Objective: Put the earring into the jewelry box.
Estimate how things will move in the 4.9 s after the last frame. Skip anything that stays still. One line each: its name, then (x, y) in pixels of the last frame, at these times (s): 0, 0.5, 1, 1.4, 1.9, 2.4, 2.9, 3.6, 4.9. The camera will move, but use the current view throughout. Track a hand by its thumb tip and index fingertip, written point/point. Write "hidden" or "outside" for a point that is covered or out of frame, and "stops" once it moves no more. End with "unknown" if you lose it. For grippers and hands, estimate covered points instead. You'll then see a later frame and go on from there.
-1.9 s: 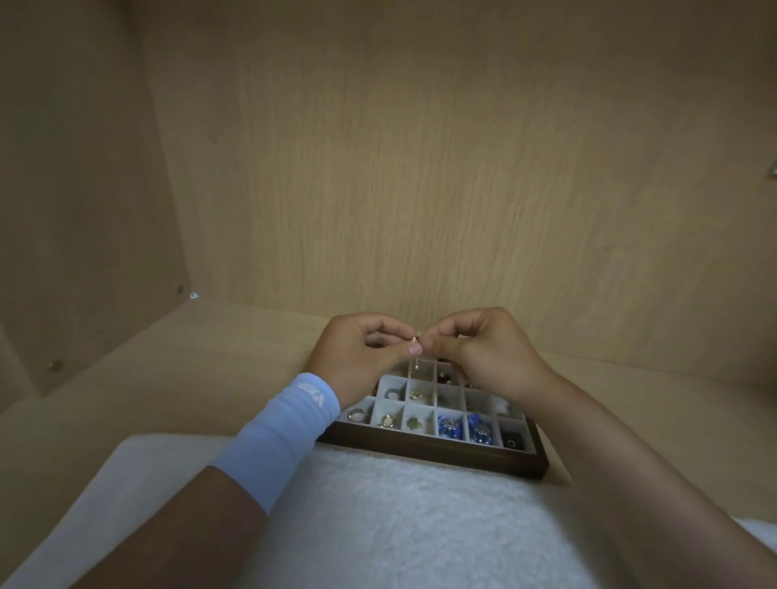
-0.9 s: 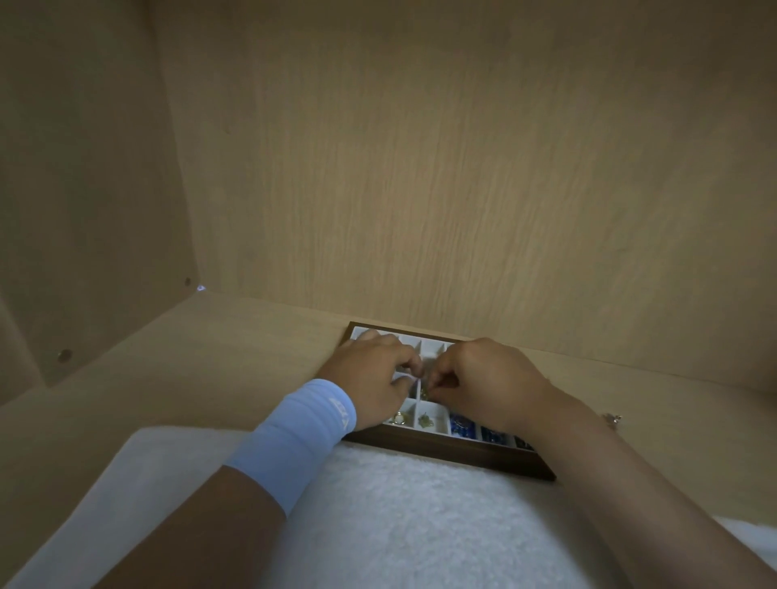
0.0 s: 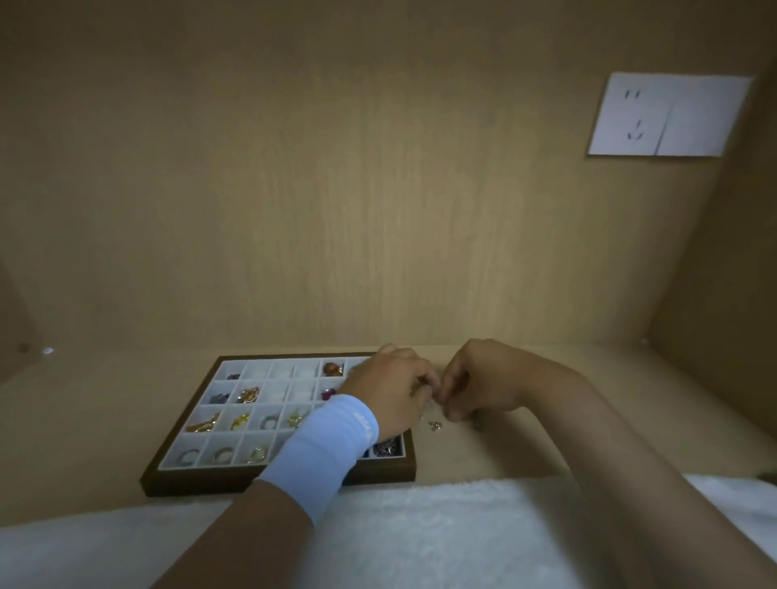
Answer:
small metal earring: hidden (423, 365) (397, 387) (385, 412) (386, 415) stops
small stud earring: hidden hidden hidden hidden (468, 423) (427, 354) (409, 352) hidden hidden
small pale gold earring: hidden hidden hidden hidden hidden hidden hidden (415, 392) (399, 351)
left hand: (430, 383)/(443, 388) (419, 370)/(423, 358) (384, 352)/(395, 354) (383, 365)/(400, 369) (433, 397)/(447, 398) (424, 361)/(432, 349) (408, 357)/(411, 357) (387, 367)/(392, 346) (402, 338)/(403, 337)
right hand: (453, 420)/(441, 407) (425, 366)/(423, 369) (394, 386)/(395, 392) (382, 408)/(379, 405) (467, 424)/(460, 411) (434, 355)/(432, 357) (417, 347)/(414, 351) (424, 390)/(417, 390) (401, 351)/(401, 341)

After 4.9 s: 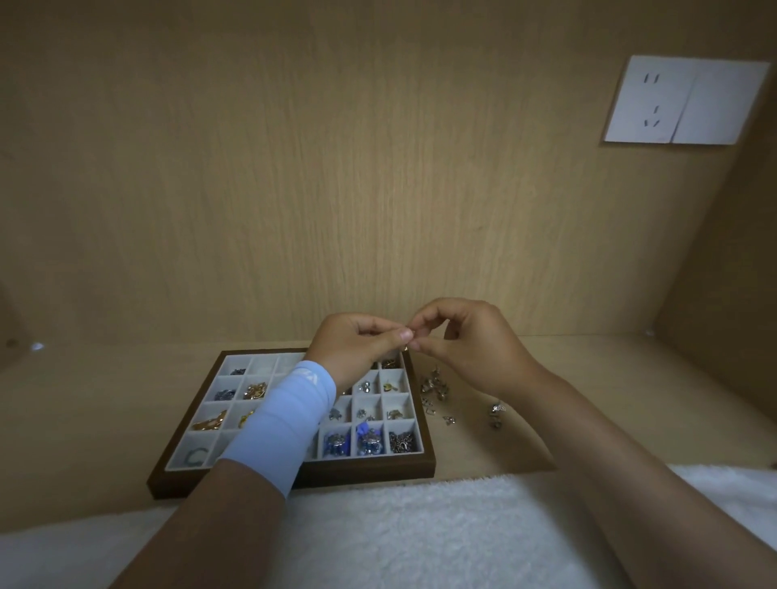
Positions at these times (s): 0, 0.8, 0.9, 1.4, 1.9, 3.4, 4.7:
small pale gold earring: (408, 344) (390, 363) (393, 380) (388, 386) hidden hidden hidden
small silver earring: hidden hidden hidden hidden (431, 368) (305, 387) (310, 388)
left hand: (411, 330)/(412, 330) (376, 336)/(383, 339) (371, 347)/(379, 346) (375, 349)/(390, 345) (399, 355)/(412, 348) (278, 355)/(292, 344) (478, 376)/(486, 377)
right hand: (411, 344)/(411, 333) (390, 357)/(389, 361) (394, 377)/(395, 380) (421, 346)/(421, 349) (429, 364)/(428, 365) (301, 382)/(303, 380) (494, 396)/(488, 389)

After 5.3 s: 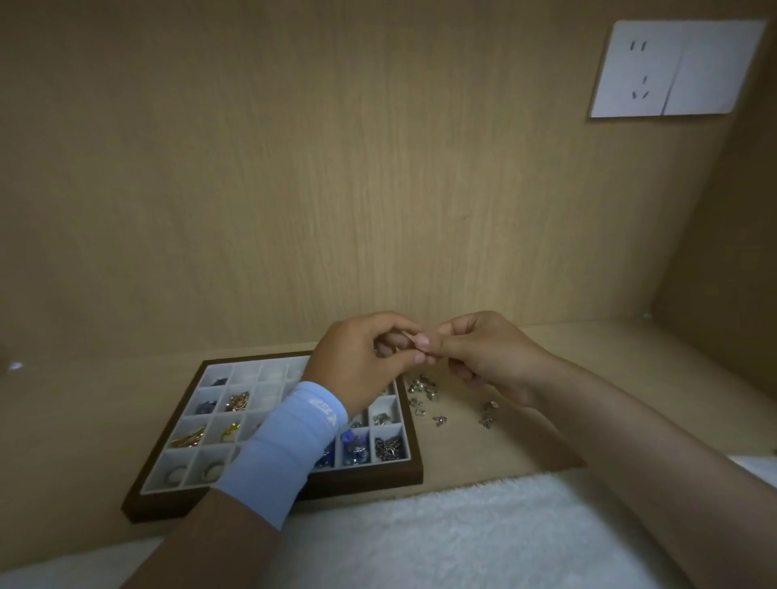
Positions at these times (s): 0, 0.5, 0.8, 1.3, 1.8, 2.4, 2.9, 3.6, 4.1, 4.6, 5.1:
silver stud earring: (413, 340) (334, 338) (274, 318) (274, 364) (267, 384) (293, 397) stops
shiny silver earring: (490, 406) (490, 406) (490, 406) (490, 406) (490, 406) (490, 406) (490, 406) (464, 382) (397, 339) (355, 339) (295, 364)
left hand: (424, 356)/(425, 335) (331, 332)/(331, 324) (268, 314)/(271, 315) (258, 365)/(272, 357) (248, 363)/(266, 355) (270, 361)/(285, 341) (421, 370)/(432, 362) (467, 388)/(465, 371) (395, 338)/(394, 328) (354, 344)/(354, 334) (260, 349)/(269, 344)
right hand: (413, 341)/(418, 352) (335, 352)/(331, 341) (275, 317)/(278, 323) (268, 367)/(273, 372) (261, 377)/(265, 382) (305, 376)/(306, 376) (489, 390)/(469, 392) (468, 377)/(465, 381) (401, 339)/(400, 345) (359, 336)/(360, 342) (293, 358)/(296, 364)

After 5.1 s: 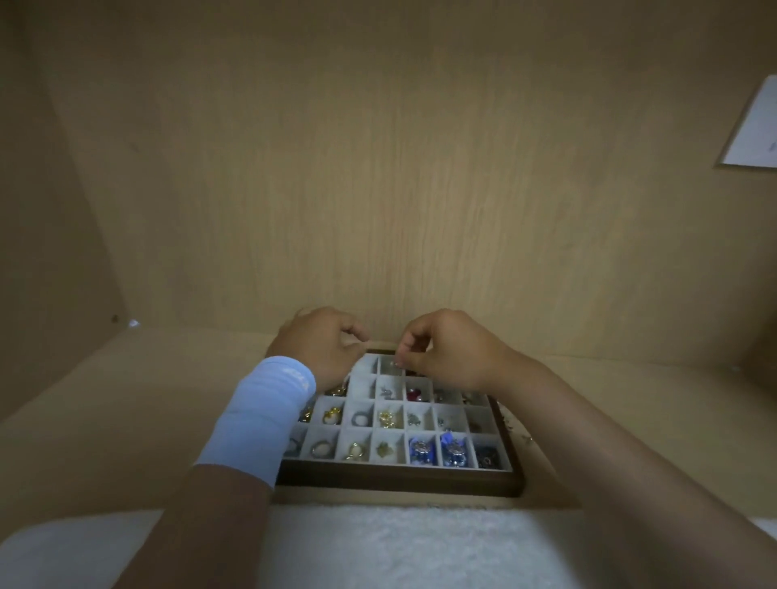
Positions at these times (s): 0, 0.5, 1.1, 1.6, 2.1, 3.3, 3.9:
shiny silver earring: (396, 362) (358, 384) stops
silver drop earring: hidden hidden hidden (529, 410) (527, 379) (422, 338) (392, 362)
left hand: (361, 343)/(369, 339) (344, 351)/(355, 341) (478, 398)/(482, 394) (509, 392)/(514, 395) (515, 384)/(521, 376) (414, 338)/(420, 334) (386, 354)/(396, 340)
right hand: (396, 356)/(397, 362) (353, 384)/(354, 380) (501, 394)/(494, 393) (522, 418)/(515, 405) (522, 375)/(517, 370) (429, 335)/(426, 335) (391, 360)/(389, 362)

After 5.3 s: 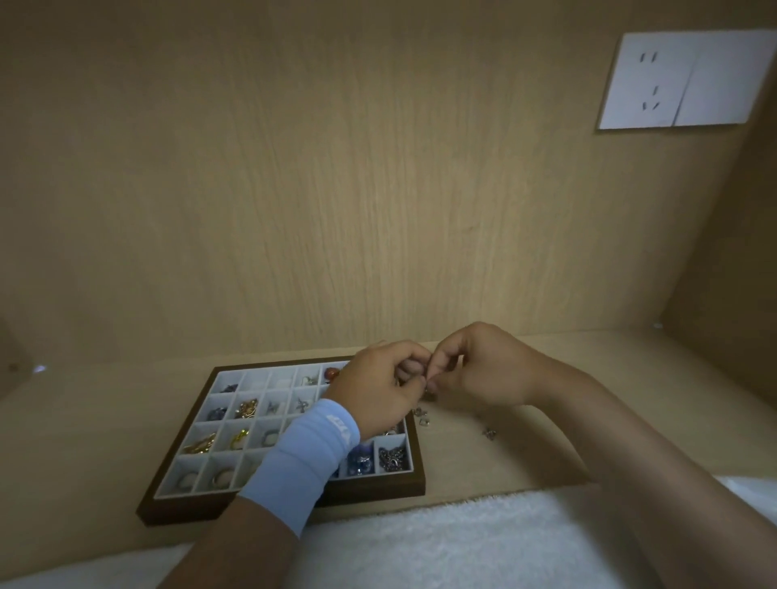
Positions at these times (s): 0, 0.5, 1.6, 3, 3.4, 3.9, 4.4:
small silver earring: (429, 385) (353, 342) hidden hidden (273, 383) stops
tiny silver stud earring: (477, 416) (477, 416) (477, 416) (477, 416) (477, 416) (477, 416) (453, 389)
left hand: (422, 378)/(438, 369) (351, 347)/(351, 339) (298, 389)/(304, 391) (279, 369)/(279, 376) (267, 333)/(276, 341) (425, 376)/(435, 384) (449, 396)/(453, 384)
right hand: (429, 381)/(428, 387) (354, 337)/(353, 342) (309, 358)/(312, 366) (286, 390)/(299, 396) (342, 350)/(345, 364) (483, 392)/(461, 394) (454, 395)/(449, 388)

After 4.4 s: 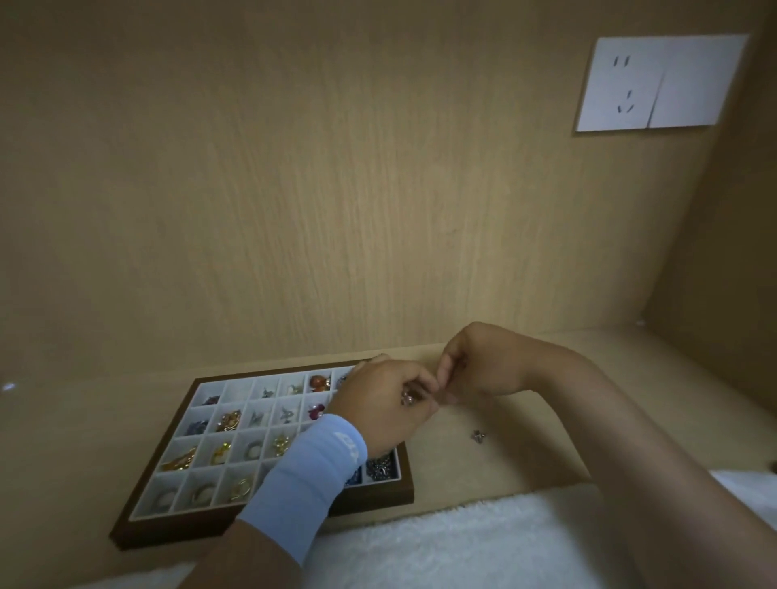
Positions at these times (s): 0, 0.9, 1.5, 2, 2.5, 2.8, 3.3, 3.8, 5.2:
tiny silver stud earring: (442, 393) (308, 344) (219, 333) (223, 387) (223, 387) (222, 391) (222, 399) stops
silver cluster earring: (478, 436) (478, 436) (478, 436) (478, 436) (478, 436) (478, 436) (478, 436) (466, 430) (254, 335)
left hand: (438, 400)/(442, 389) (306, 341)/(309, 341) (221, 340)/(216, 330) (214, 381)/(227, 372) (216, 375)/(229, 374) (240, 359)/(253, 356) (382, 376)/(395, 377) (441, 406)/(450, 407) (244, 342)/(249, 333)
right hand: (444, 399)/(438, 392) (309, 347)/(302, 337) (226, 326)/(220, 334) (228, 387)/(231, 390) (231, 389)/(232, 389) (288, 357)/(281, 356) (462, 398)/(451, 398) (466, 435)/(457, 426) (245, 328)/(244, 338)

